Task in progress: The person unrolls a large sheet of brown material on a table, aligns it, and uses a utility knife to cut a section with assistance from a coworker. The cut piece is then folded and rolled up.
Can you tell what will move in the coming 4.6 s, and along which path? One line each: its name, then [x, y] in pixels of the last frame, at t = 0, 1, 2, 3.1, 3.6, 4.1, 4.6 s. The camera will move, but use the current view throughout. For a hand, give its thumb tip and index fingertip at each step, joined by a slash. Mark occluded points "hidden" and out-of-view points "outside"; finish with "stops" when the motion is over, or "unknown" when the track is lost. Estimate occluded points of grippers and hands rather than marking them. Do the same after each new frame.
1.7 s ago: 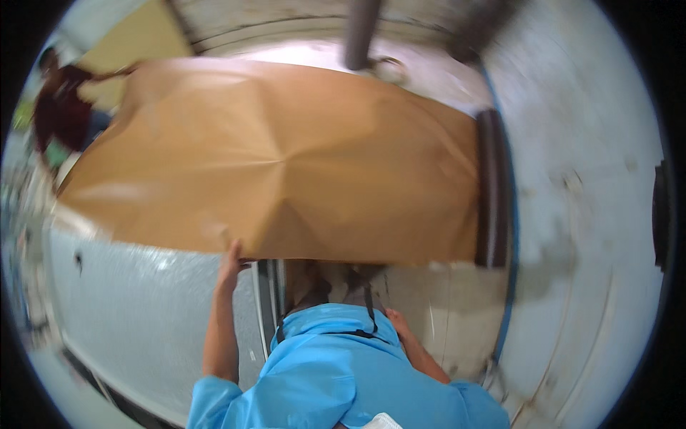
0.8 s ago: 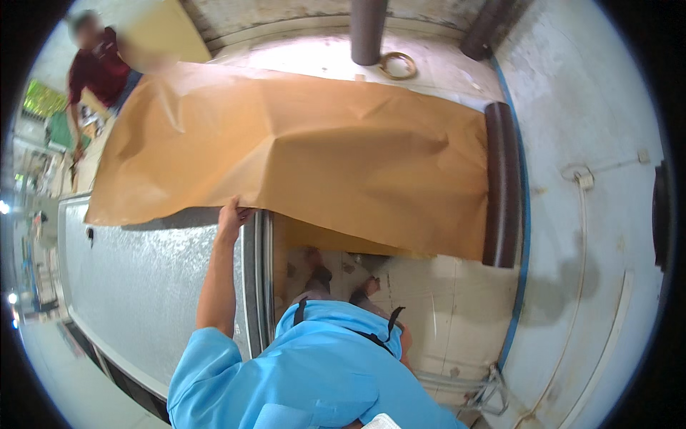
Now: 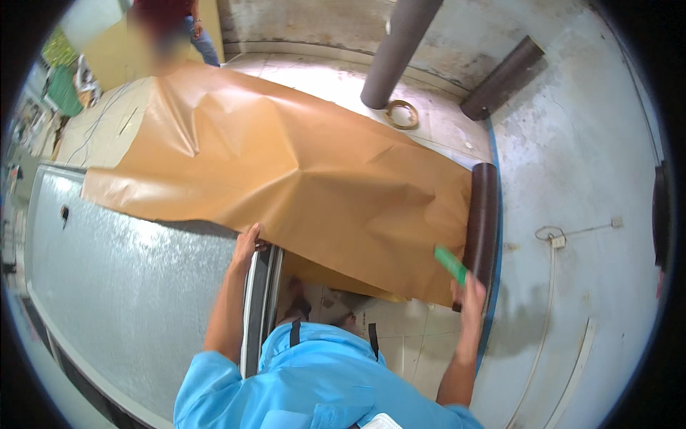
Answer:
large brown wood-grain sheet with tan backing: [295, 180] [287, 148] [317, 160] [339, 159] [335, 159] [321, 148] [330, 129]
green utility knife: [452, 266] [382, 41] [386, 56] [418, 94] [427, 85] [427, 85] hidden
left hand: [257, 224]/[265, 228] [250, 247]/[253, 246] [248, 246]/[253, 248] [251, 229]/[257, 233] [258, 214]/[264, 218] [339, 130]/[332, 133] [224, 125]/[231, 144]
right hand: [467, 279]/[460, 281] [395, 59]/[388, 62] [396, 76]/[390, 78] [420, 113]/[416, 116] [416, 102]/[409, 105] [293, 142]/[294, 133] [329, 95]/[332, 95]

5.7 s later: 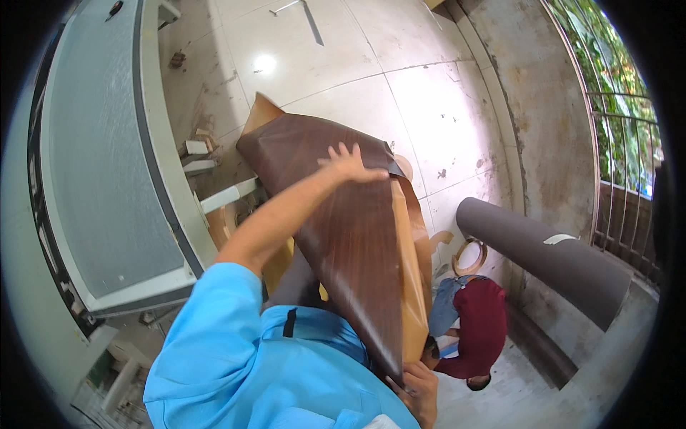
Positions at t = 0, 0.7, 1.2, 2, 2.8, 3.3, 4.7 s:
large brown wood-grain sheet with tan backing: [348, 231] [377, 225] [469, 127] [447, 9] outside hidden outside
left hand: [384, 179]/[351, 146] [396, 227]/[394, 225] [528, 289]/[561, 247] outside unknown
right hand: [395, 381]/[401, 380] [418, 381]/[416, 363] [538, 128]/[531, 123] [504, 44]/[511, 37] outside unknown

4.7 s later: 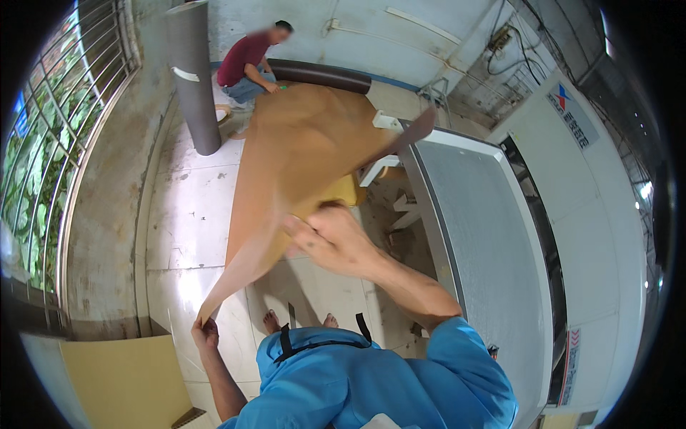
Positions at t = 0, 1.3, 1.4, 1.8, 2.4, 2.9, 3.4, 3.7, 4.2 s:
large brown wood-grain sheet with tan backing: [300, 161] [360, 273] [356, 274] [342, 276] [339, 278] [334, 277] [320, 277] stops
left hand: [198, 316]/[202, 310] [217, 350]/[225, 356] [213, 347]/[222, 353] [213, 344]/[221, 351] [212, 344]/[222, 350] [212, 344]/[222, 350] [216, 346]/[226, 350] [217, 346]/[228, 350] [221, 347]/[232, 352]
right hand: [293, 223]/[302, 241] [483, 328]/[473, 335] [477, 330]/[467, 337] [460, 336]/[451, 343] [458, 335]/[449, 342] stops

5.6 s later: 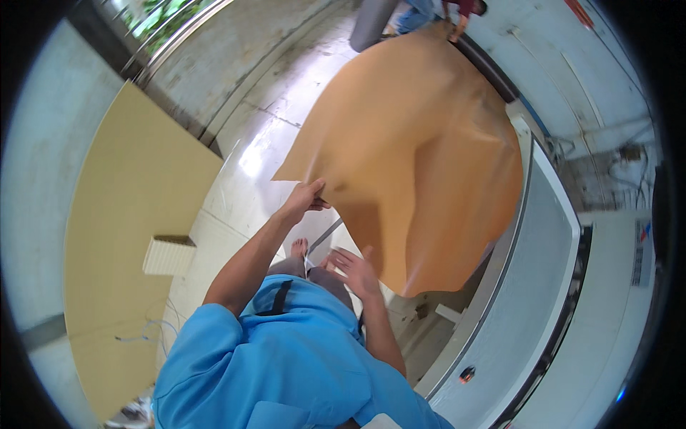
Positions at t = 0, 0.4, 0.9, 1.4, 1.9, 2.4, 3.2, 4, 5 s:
large brown wood-grain sheet with tan backing: [413, 150] [407, 138] [383, 115] [368, 106] [369, 107] [369, 109] [369, 110] [369, 113] [368, 116]
left hand: [321, 179]/[325, 191] [314, 178]/[323, 183] [262, 147]/[264, 151] [249, 122]/[253, 128] [250, 120]/[255, 128] [243, 113]/[245, 115] [240, 115]/[239, 119] stops
right hand: [378, 251]/[346, 249] [356, 198]/[351, 197] [362, 193]/[356, 192] [358, 198]/[351, 199] [359, 200]/[352, 201] [357, 197]/[350, 198] [361, 202]/[355, 202] stops

